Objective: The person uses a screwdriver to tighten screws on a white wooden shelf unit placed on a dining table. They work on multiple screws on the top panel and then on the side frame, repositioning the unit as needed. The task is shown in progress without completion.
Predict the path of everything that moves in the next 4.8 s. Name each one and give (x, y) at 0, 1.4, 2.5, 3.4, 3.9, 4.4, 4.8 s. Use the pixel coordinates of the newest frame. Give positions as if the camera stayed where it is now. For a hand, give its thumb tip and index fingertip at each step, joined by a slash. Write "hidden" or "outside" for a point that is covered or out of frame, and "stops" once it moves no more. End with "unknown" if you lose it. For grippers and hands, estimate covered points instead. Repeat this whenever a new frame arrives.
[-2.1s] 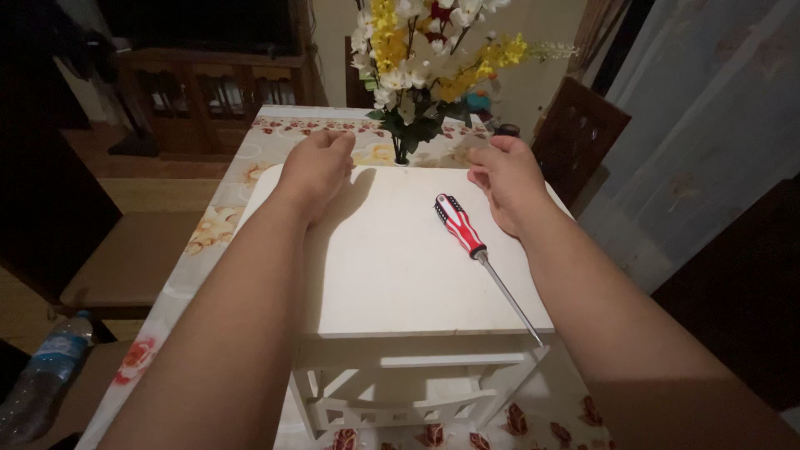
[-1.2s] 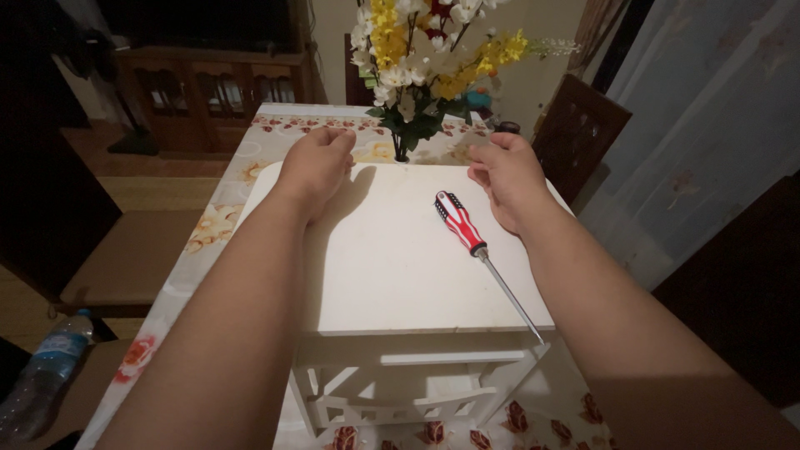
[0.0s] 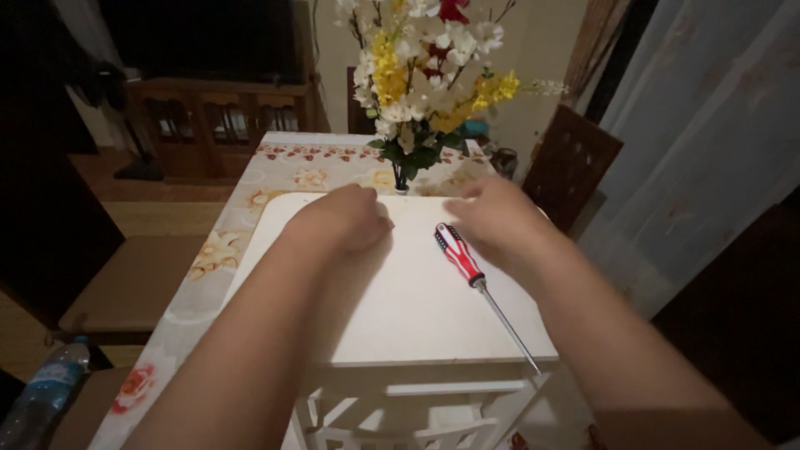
red, white and blue screwdriver: (478, 283) (332, 158) (308, 181) (313, 178) (311, 178) (303, 180) (294, 190)
left hand: (382, 227)/(370, 214) (291, 242)/(290, 255) (268, 242)/(275, 251) (271, 241)/(276, 245) (296, 229)/(302, 220) (300, 248)/(302, 232) (301, 247)/(302, 243)
right hand: (448, 207)/(455, 204) (326, 116)/(338, 57) (306, 134)/(302, 77) (315, 135)/(312, 77) (315, 133)/(309, 78) (301, 129)/(291, 78) (275, 68)/(275, 103)

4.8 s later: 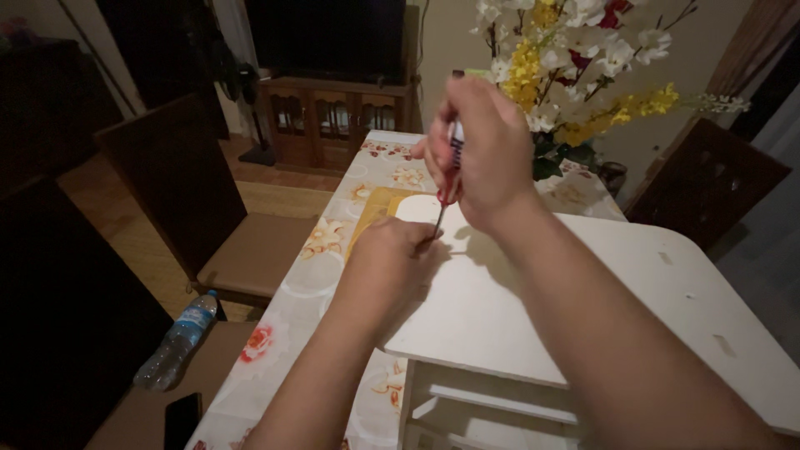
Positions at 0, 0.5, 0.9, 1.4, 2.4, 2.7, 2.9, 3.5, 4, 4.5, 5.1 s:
left hand: (439, 248)/(437, 244) (441, 242)/(438, 230) (436, 237)/(432, 232) (432, 242)/(430, 240) (434, 248)/(429, 256) (433, 247)/(429, 253) (435, 245)/(429, 254) (435, 247)/(428, 258) (441, 246)/(432, 257) (429, 249)/(424, 256) (434, 250)/(430, 249)
right hand: (457, 82)/(447, 114) (452, 126)/(512, 140) (460, 150)/(424, 153) (457, 147)/(425, 131) (429, 143)/(396, 94) (442, 126)/(463, 110) (444, 144)/(418, 130) (465, 136)/(416, 133) (447, 130)/(454, 115) (408, 115)/(469, 85) (418, 151)/(432, 102)

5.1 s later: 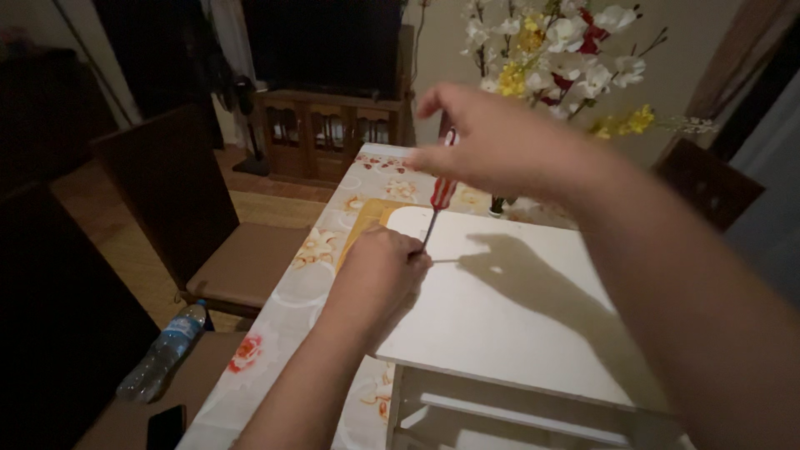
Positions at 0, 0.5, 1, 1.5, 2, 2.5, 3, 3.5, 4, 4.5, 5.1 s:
left hand: (425, 260)/(421, 259) (428, 261)/(422, 258) (424, 260)/(418, 255) (418, 260)/(415, 264) (422, 262)/(412, 262) (412, 272)/(402, 268) (423, 263)/(404, 265) (429, 260)/(404, 263) (425, 261)/(419, 264) (427, 262)/(406, 264) (427, 261)/(409, 267)
right hand: (408, 165)/(422, 119) (455, 183)/(415, 133) (440, 154)/(460, 108) (447, 138)/(495, 121) (455, 182)/(441, 136) (449, 172)/(436, 145) (440, 149)/(444, 108) (429, 135)/(452, 142) (451, 142)/(440, 130) (438, 136)/(432, 111) (429, 127)/(469, 143)

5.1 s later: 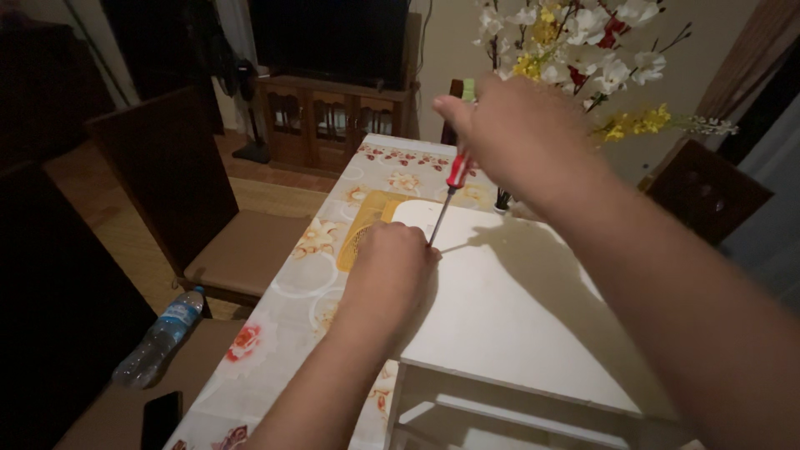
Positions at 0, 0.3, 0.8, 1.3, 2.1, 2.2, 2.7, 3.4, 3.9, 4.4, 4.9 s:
red, white and blue screwdriver: (455, 183) (453, 185) (448, 186) (444, 174) (458, 184) (458, 183) (457, 191) (452, 190) (440, 188) (443, 194) (446, 194)
right hand: (447, 109)/(487, 129) (458, 142)/(427, 113) (464, 133)/(467, 132) (442, 104)/(469, 109) (466, 138)/(445, 114) (462, 128)/(442, 105) (476, 167)/(448, 146) (464, 149)/(453, 147) (445, 125)/(474, 135) (449, 164)/(398, 146) (459, 144)/(421, 143)

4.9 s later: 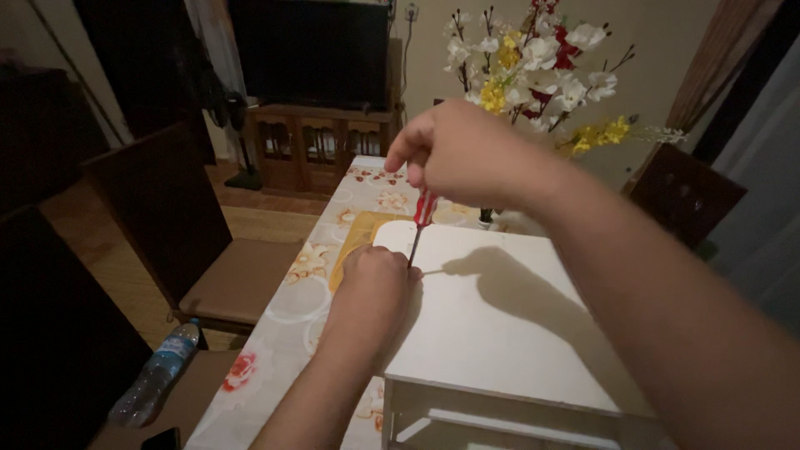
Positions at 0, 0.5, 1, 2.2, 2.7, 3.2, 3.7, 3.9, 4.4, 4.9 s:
left hand: (414, 273)/(401, 279) (416, 269)/(402, 282) (417, 269)/(402, 277) (418, 271)/(412, 269) (419, 271)/(414, 272) (421, 272)/(413, 273) (423, 273)/(412, 272) (423, 269)/(415, 269) (423, 272)/(410, 272) (421, 273)/(409, 276)
right hand: (430, 172)/(396, 174) (415, 166)/(451, 180) (408, 163)/(419, 141) (421, 139)/(414, 119) (419, 170)/(426, 163) (422, 166)/(460, 181) (432, 180)/(406, 167) (416, 154)/(445, 160) (425, 188)/(394, 176) (423, 198)/(401, 193)

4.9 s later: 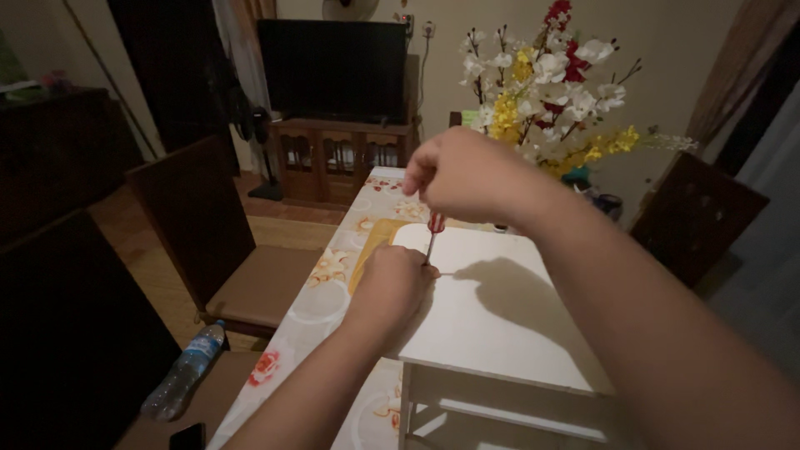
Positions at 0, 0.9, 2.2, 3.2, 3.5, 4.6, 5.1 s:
right hand: (438, 200)/(418, 195) (400, 187)/(414, 158) (421, 184)/(410, 156) (431, 177)/(471, 179) (445, 191)/(417, 195) (484, 133)/(466, 113) (483, 154)/(490, 129)

